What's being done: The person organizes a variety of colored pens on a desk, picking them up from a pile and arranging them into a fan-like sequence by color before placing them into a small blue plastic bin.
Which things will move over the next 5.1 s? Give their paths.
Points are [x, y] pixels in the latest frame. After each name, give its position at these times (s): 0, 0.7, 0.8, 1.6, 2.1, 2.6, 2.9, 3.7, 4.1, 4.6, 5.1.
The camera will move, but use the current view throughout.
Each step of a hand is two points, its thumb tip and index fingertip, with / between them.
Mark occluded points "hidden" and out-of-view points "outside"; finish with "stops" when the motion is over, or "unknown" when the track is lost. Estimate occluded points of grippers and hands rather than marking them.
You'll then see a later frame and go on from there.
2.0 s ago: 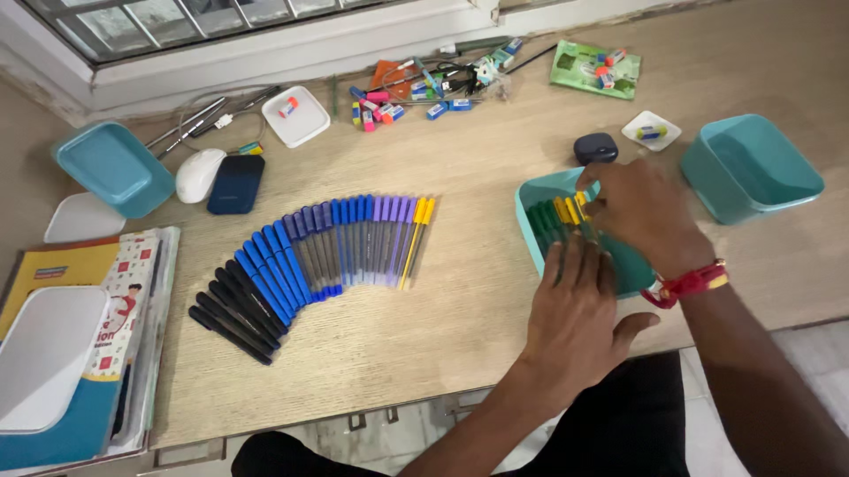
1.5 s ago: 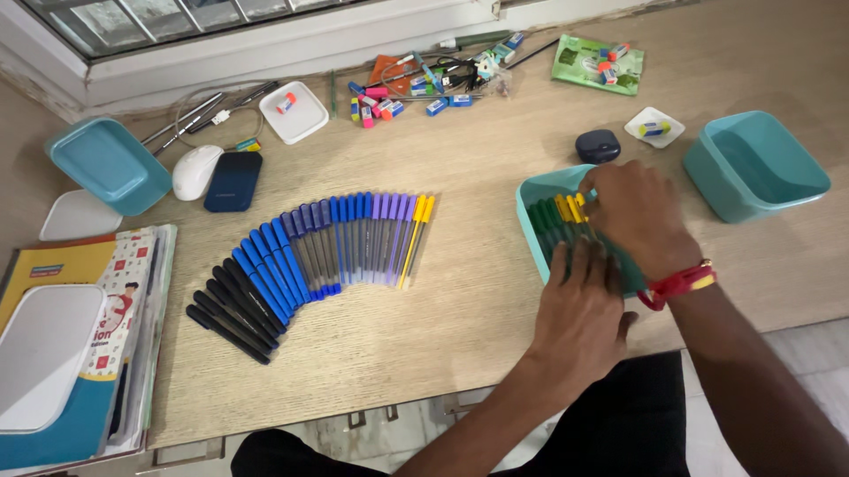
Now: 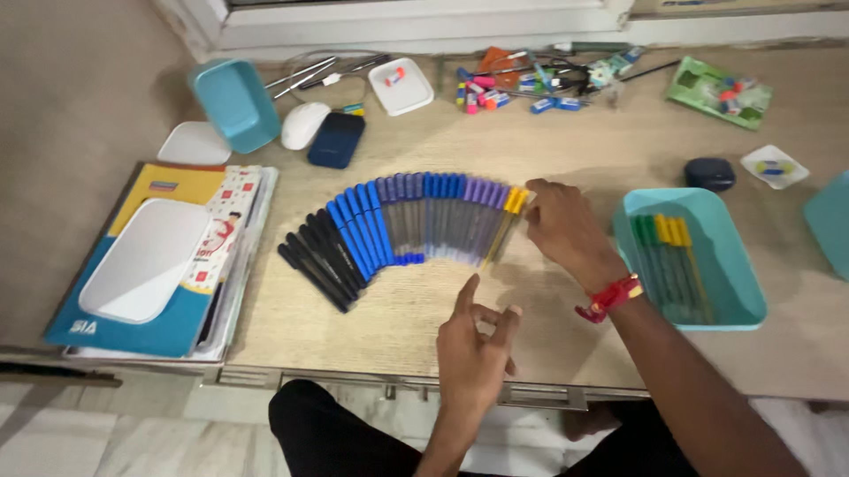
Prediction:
yellow-capped pen: [508, 228] [511, 228] [541, 205] [731, 237] [729, 245] [718, 251] [708, 255] stops
left hand: [517, 315]/[474, 279] [525, 312]/[487, 282] [556, 313]/[511, 270] [728, 321]/[714, 294] [745, 354]/[729, 300] [745, 349]/[728, 303] [734, 348]/[721, 303] [733, 351]/[719, 308] [660, 310]/[645, 271] [508, 297]/[492, 270] [501, 316]/[475, 285]
right hand: [535, 213]/[528, 186] [526, 204]/[541, 183] [550, 190]/[567, 159] [738, 212]/[743, 176] [734, 227]/[729, 190] [727, 234]/[711, 194] [712, 239]/[704, 208] [701, 224]/[702, 194] [633, 195]/[633, 173] [532, 206]/[525, 177] [525, 217]/[514, 177]

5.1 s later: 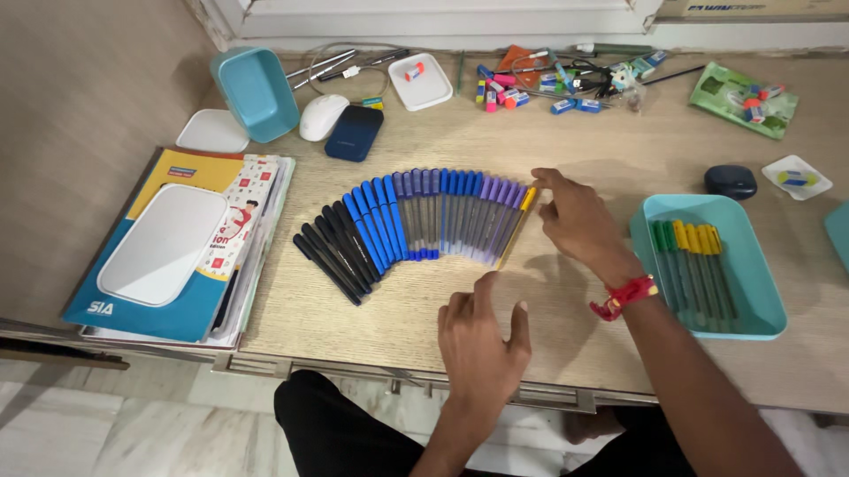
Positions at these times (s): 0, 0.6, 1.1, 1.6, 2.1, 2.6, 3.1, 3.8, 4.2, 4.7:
yellow-capped pen: [516, 228] [521, 231] [580, 192] [729, 211] [739, 237] [737, 249] [733, 256] [728, 257] [728, 262] [728, 269]
left hand: [519, 309]/[494, 277] [545, 328]/[496, 273] [602, 342]/[572, 271] [738, 344]/[713, 264] [799, 357]/[750, 292] [754, 364]/[744, 291] [735, 361]/[741, 294] [731, 355]/[734, 293] [715, 338]/[712, 275] [522, 284]/[505, 260]
right hand: [546, 212]/[537, 171] [537, 216]/[540, 182] [587, 172]/[597, 134] [733, 172]/[733, 141] [739, 215]/[740, 192] [736, 240]/[737, 207] [732, 249]/[727, 213] [739, 241]/[729, 217] [691, 216]/[695, 194] [541, 205]/[543, 163]

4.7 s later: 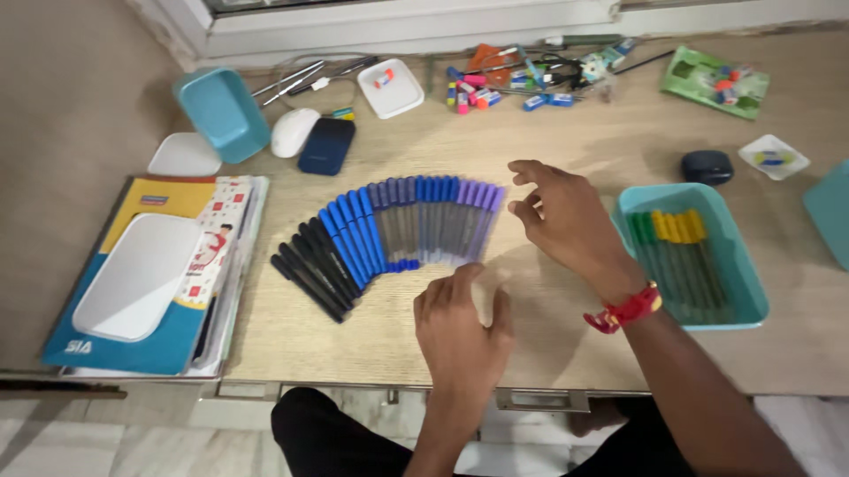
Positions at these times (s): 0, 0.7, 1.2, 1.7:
purple-capped pen: [488, 227] [488, 227] [488, 232] [528, 209]
left hand: [499, 292]/[481, 268] [500, 318]/[464, 282] [513, 322]/[474, 283] [554, 333]/[521, 278]
right hand: [514, 209]/[514, 167] [508, 217]/[499, 169] [503, 215]/[503, 184] [535, 188]/[543, 144]

